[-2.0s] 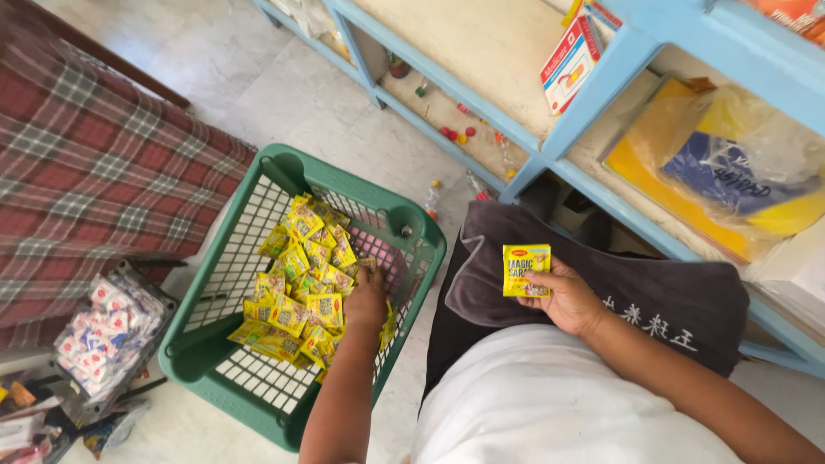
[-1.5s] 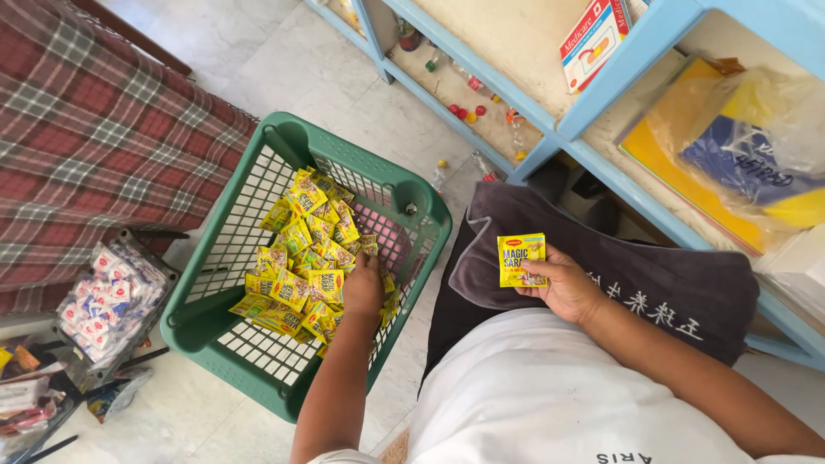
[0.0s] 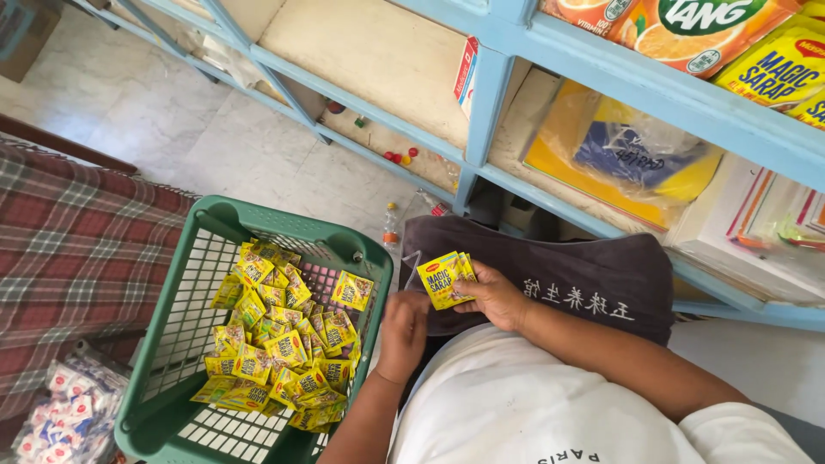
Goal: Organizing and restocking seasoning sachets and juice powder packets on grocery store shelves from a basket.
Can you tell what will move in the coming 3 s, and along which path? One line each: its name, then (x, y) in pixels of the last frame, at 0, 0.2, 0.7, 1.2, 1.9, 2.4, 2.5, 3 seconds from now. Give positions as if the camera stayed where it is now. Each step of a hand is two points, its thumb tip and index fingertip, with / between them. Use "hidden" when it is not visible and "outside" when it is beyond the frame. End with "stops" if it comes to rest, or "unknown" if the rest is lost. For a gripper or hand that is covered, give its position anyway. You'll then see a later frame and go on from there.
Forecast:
yellow Magic Sarap sachet: hidden hidden hidden hidden hidden hidden (361, 324) (396, 306)
left hand: (423, 311)/(427, 299) (424, 297)/(417, 275) (429, 300)/(420, 285) (363, 334)/(355, 313) (370, 348)/(363, 320) (378, 342)/(361, 311) (380, 339)/(364, 305) (382, 306)/(382, 293)

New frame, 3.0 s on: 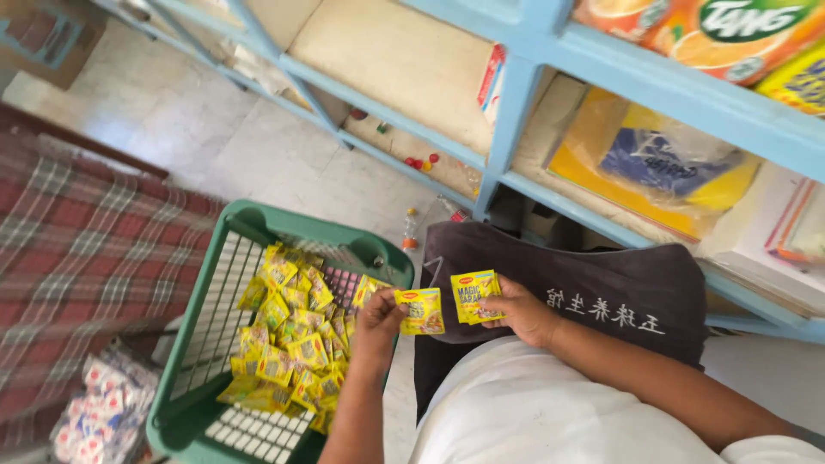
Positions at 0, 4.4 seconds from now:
stack of yellow Magic Sarap sachets: (477, 296) outside
right hand: (480, 303)/(471, 287) outside

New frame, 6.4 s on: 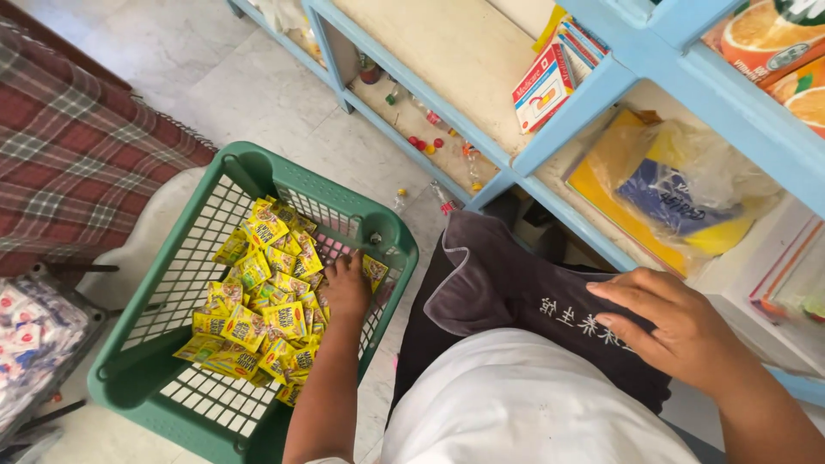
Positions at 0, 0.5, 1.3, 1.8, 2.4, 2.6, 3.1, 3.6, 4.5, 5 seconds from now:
stack of yellow Magic Sarap sachets: (373, 272) (368, 271) (444, 288) (444, 291) (446, 283) (447, 276) (450, 269) (456, 267) (453, 291) (453, 288)
yellow Magic Sarap sachet: hidden hidden hidden (353, 301) (370, 279) (407, 287) (432, 300) (439, 272) hidden hidden
left hand: (365, 280)/(358, 251) (356, 273)/(354, 248) (355, 296)/(354, 273) (345, 299)/(345, 285) (357, 281)/(350, 281) (390, 284)/(382, 282) (420, 289)/(417, 284) (425, 286)/(423, 268) (414, 283)/(418, 269) (298, 311)/(293, 274)
right hand: (601, 325)/(590, 289) (528, 323)/(515, 294) (448, 285)/(441, 281) (451, 281)/(441, 282) (453, 275)/(443, 274) (456, 270)/(445, 268) (452, 281)/(445, 266) (459, 267)/(455, 254) (455, 288)/(446, 282) (455, 285)/(446, 278)

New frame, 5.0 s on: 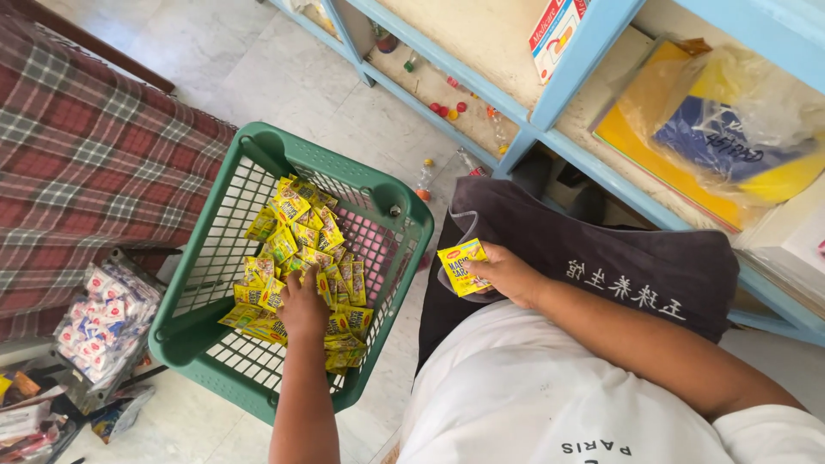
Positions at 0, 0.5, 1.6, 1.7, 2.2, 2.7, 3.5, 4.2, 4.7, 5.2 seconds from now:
stack of yellow Magic Sarap sachets: (464, 267) (468, 260) (476, 253) (476, 252) (472, 254) (468, 249) (464, 249) (468, 253) (475, 223) (543, 172)
yellow Magic Sarap sachet: hidden hidden hidden hidden (313, 296) (377, 275) hidden hidden hidden hidden
left hand: (322, 301)/(314, 266) (318, 294)/(314, 284) (450, 254)/(443, 250) (420, 263)/(417, 257) (323, 322)/(328, 306) (360, 274)/(358, 266) (450, 260)/(438, 236) (460, 258)/(458, 239) unknown
right hand: (464, 264)/(456, 258) (469, 259)/(465, 248) (474, 259)/(471, 240) (474, 259)/(471, 242) (471, 260)/(467, 243) (469, 254)/(462, 238) (469, 260)/(467, 241) (481, 256)/(477, 239) (474, 236)/(483, 216) (565, 195)/(602, 126)

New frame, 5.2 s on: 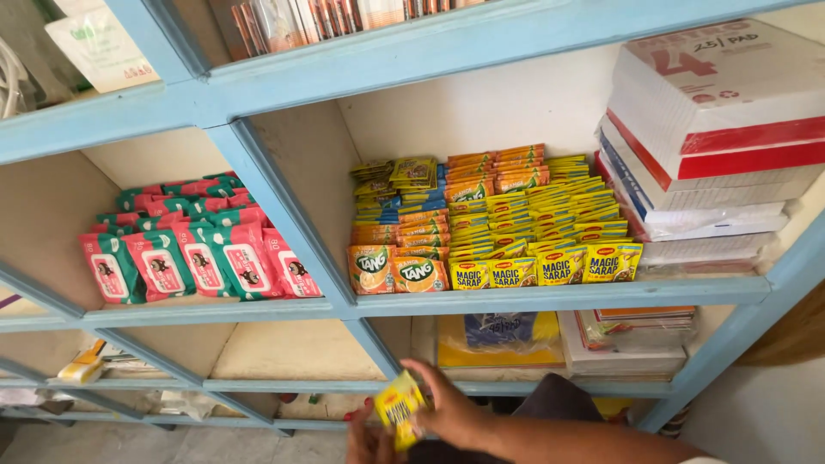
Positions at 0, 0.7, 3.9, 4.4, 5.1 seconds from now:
stack of yellow Magic Sarap sachets: (401, 409) (428, 268) hidden hidden hidden
left hand: (388, 426)/(368, 406) (415, 302)/(410, 281) outside/(447, 463) outside outside
right hand: (416, 417)/(404, 363) (441, 276)/(435, 266) (386, 197)/(365, 179) unknown

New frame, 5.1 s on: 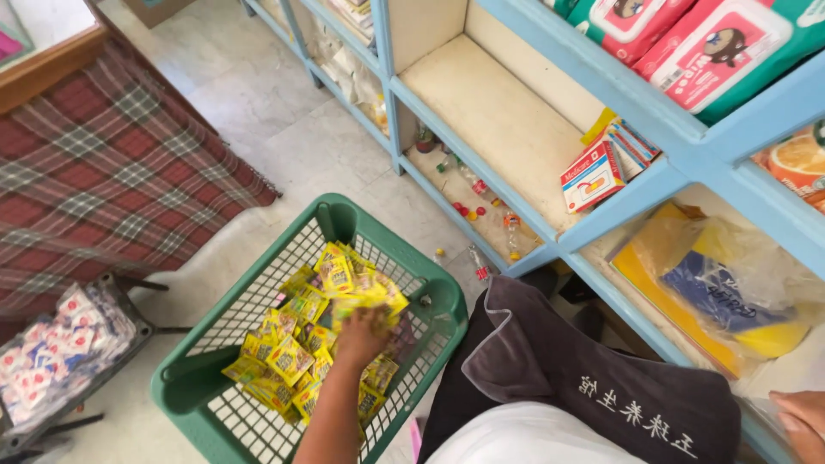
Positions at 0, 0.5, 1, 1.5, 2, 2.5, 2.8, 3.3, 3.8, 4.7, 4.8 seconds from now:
small bunch of yellow seasoning sachets: hidden hidden hidden hidden hidden hidden hidden hidden hidden (410, 339) (448, 355)
left hand: (385, 328)/(367, 299) (356, 282)/(350, 266) (400, 304)/(391, 283) (309, 336)/(300, 321) (390, 346)/(376, 323) (288, 330)/(267, 316) (317, 316)/(290, 305) (291, 329)/(275, 315) (371, 331)/(350, 309) (409, 351)/(405, 305) (441, 361)/(439, 317)
right hand: (778, 419)/(771, 401) (747, 426)/(744, 406) (668, 430)/(668, 405) (653, 421)/(652, 396) (666, 456)/(665, 427) outside outside (750, 422)/(735, 415) outside/(642, 427) (531, 416)/(518, 380) (497, 400)/(493, 358)

